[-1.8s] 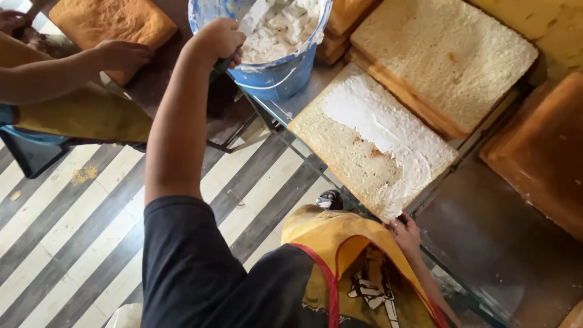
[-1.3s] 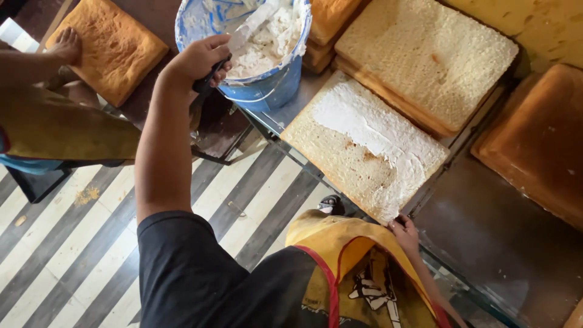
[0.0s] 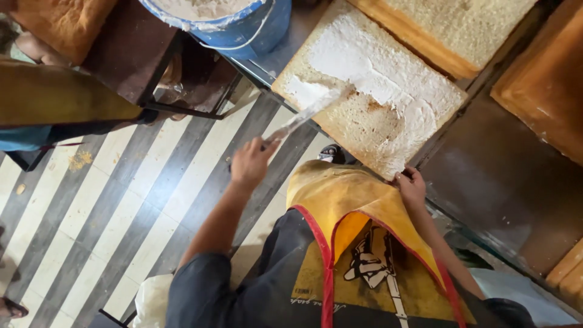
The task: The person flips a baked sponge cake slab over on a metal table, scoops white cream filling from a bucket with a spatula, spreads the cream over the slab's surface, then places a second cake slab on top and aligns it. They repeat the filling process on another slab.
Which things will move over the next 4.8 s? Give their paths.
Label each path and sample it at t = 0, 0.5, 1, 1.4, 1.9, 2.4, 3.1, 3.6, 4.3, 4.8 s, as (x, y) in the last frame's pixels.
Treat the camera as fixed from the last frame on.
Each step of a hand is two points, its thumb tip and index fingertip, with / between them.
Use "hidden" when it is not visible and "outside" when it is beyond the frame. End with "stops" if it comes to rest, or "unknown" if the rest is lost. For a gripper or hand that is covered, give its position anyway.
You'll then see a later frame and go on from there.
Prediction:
long metal spatula with black handle: (290, 127) (247, 103) (247, 102) (275, 87) (289, 69) (294, 61) (315, 75) (323, 75) (302, 85) (374, 139)
left hand: (259, 150)/(274, 139) (233, 132)/(243, 117) (230, 135)/(241, 122) (258, 114)/(270, 100) (269, 99)/(282, 80) (282, 96)/(288, 73) (310, 112)/(311, 95) (308, 110)/(317, 89) (294, 117)/(296, 103) (357, 152)/(363, 142)

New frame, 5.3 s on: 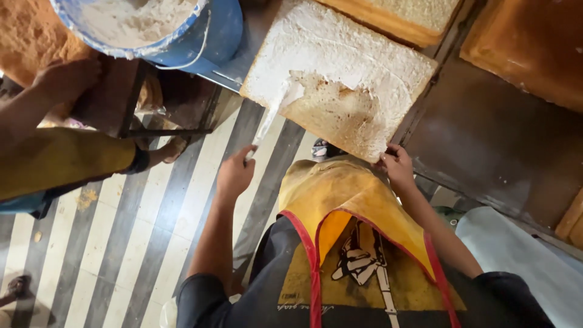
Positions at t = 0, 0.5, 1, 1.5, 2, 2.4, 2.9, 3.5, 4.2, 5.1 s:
long metal spatula with black handle: (264, 128) (289, 141) (110, 34) (172, 16) (148, 28) (308, 112) (279, 111) (315, 112) (295, 125) (348, 146)
left hand: (253, 159)/(256, 145) (272, 170)/(275, 156) (114, 69)/(112, 58) (175, 9)/(174, 9) (148, 54)/(148, 30) (287, 141)/(291, 127) (266, 140)/(272, 127) (304, 144)/(309, 132) (280, 150)/(287, 138) (325, 163)/(328, 151)
right hand: (383, 153)/(385, 144) (372, 140)/(374, 132) (392, 150)/(393, 142) (387, 154)/(385, 151) (389, 168)/(385, 162) (376, 148)/(377, 142) (364, 136)/(365, 131) (365, 136)/(365, 126) (363, 133)/(364, 126) (376, 137)/(381, 128)

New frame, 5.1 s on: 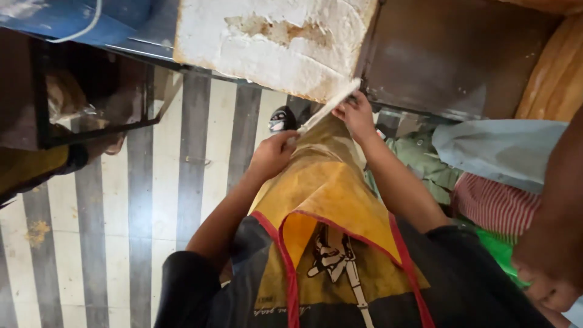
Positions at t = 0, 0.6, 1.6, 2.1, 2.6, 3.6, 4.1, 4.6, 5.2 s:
long metal spatula with black handle: (312, 122) (302, 114) (293, 87) (323, 73) (330, 64) (245, 95) (286, 131) (312, 112) (318, 75)
left hand: (291, 146)/(293, 132) (284, 136)/(288, 124) (282, 109)/(286, 97) (313, 101)/(316, 85) (319, 93)/(322, 75) (231, 128)/(234, 111) (265, 151)/(268, 139) (297, 135)/(297, 126) (308, 105)/(309, 90)
right hand: (343, 102)/(347, 91) (343, 101)/(348, 89) (341, 101)/(344, 89) (341, 102)/(345, 87) (341, 105)/(344, 91) (348, 110)/(352, 96) (355, 109)/(361, 95) (361, 104)/(366, 89) (353, 104)/(358, 92)

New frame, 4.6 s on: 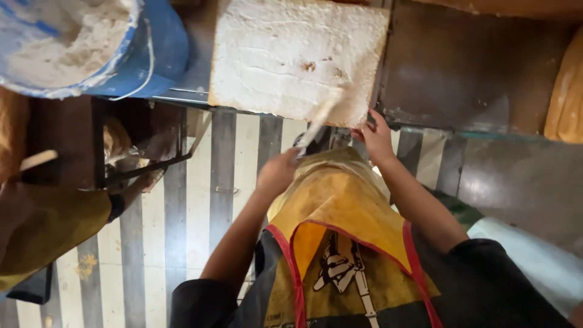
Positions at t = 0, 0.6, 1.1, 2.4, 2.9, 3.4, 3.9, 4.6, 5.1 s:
long metal spatula with black handle: (310, 135) (311, 102) (293, 97) (226, 84) (209, 84) (157, 122) (163, 133) (172, 72) (273, 73)
left hand: (296, 158)/(296, 149) (306, 129)/(307, 115) (287, 124)/(287, 109) (206, 111)/(212, 95) (196, 114)/(196, 102) (143, 145)/(145, 130) (137, 162)/(140, 152) (149, 104)/(147, 88) (256, 103)/(256, 88)
right hand: (361, 123)/(366, 109) (354, 124)/(358, 111) (356, 138)/(357, 129) (357, 136)/(362, 110) (356, 139)/(358, 113) (370, 142)/(377, 116) (379, 135)/(405, 106) (362, 141)/(408, 101) (355, 143)/(397, 100)

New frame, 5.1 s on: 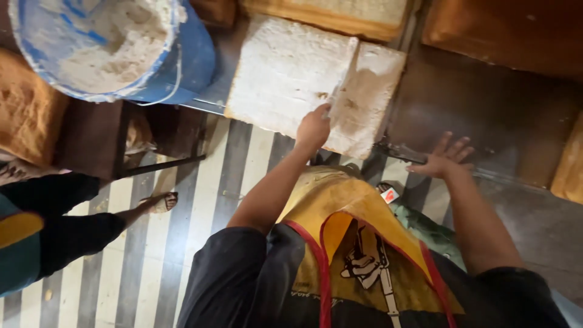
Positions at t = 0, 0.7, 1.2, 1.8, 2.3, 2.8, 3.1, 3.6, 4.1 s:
long metal spatula with black handle: (334, 93) (350, 147) (337, 140) (112, 68) (97, 120) stops
plain sponge cake slab with golden crust: (332, 11) (332, 11) (332, 11) (332, 11) outside outside outside (402, 58) (368, 77)
left hand: (326, 118)/(327, 104) (336, 168)/(338, 157) (326, 167)/(325, 153) (106, 71)/(101, 57) outside outside outside (226, 19)/outside (235, 57)/(266, 40)
right hand: (406, 169)/(451, 134) (403, 146)/(444, 112) (404, 144)/(443, 109) (419, 110)/(427, 96) outside outside outside (497, 82)/(479, 57) (410, 124)/(406, 91)

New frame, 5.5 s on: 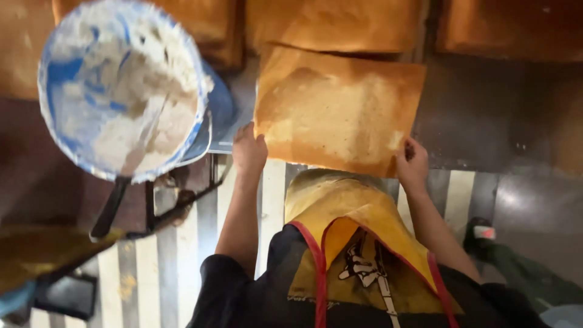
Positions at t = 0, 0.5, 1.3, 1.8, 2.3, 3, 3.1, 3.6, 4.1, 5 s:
plain sponge cake slab with golden crust: (337, 111) (333, 108) (317, 117) (311, 134) (356, 149) (401, 139) (400, 136) (425, 124) (422, 128) (433, 139)
left hand: (263, 136)/(253, 123) (262, 135)/(250, 131) (247, 139)/(239, 135) (246, 156)/(243, 141) (285, 178)/(283, 158) (338, 166)/(335, 158) (336, 160)/(333, 152) (340, 161)/(333, 150) (338, 156)/(329, 144) (361, 170)/(363, 162)
right hand: (399, 145)/(403, 141) (396, 143)/(405, 135) (382, 147)/(379, 142) (369, 155)/(370, 145) (412, 169)/(413, 156) (464, 162)/(483, 156) (460, 160)/(483, 152) (377, 180)/(376, 167) (381, 170)/(381, 162) (394, 191)/(406, 178)

